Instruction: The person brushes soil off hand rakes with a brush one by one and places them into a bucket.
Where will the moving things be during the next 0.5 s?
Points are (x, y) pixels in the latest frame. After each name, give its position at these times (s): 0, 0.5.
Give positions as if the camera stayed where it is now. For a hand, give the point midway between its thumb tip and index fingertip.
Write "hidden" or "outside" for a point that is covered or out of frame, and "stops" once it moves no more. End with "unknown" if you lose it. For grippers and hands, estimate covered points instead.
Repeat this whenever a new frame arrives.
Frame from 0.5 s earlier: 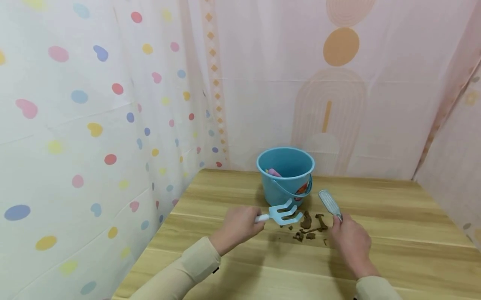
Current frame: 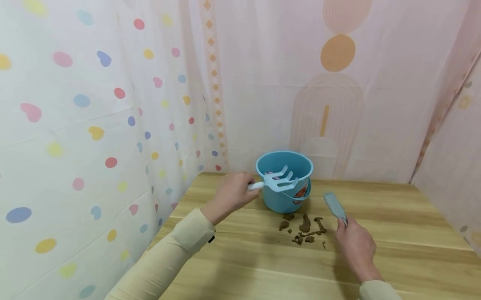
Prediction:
light blue hand rake: (270, 182) (271, 159)
left hand: (243, 190) (244, 165)

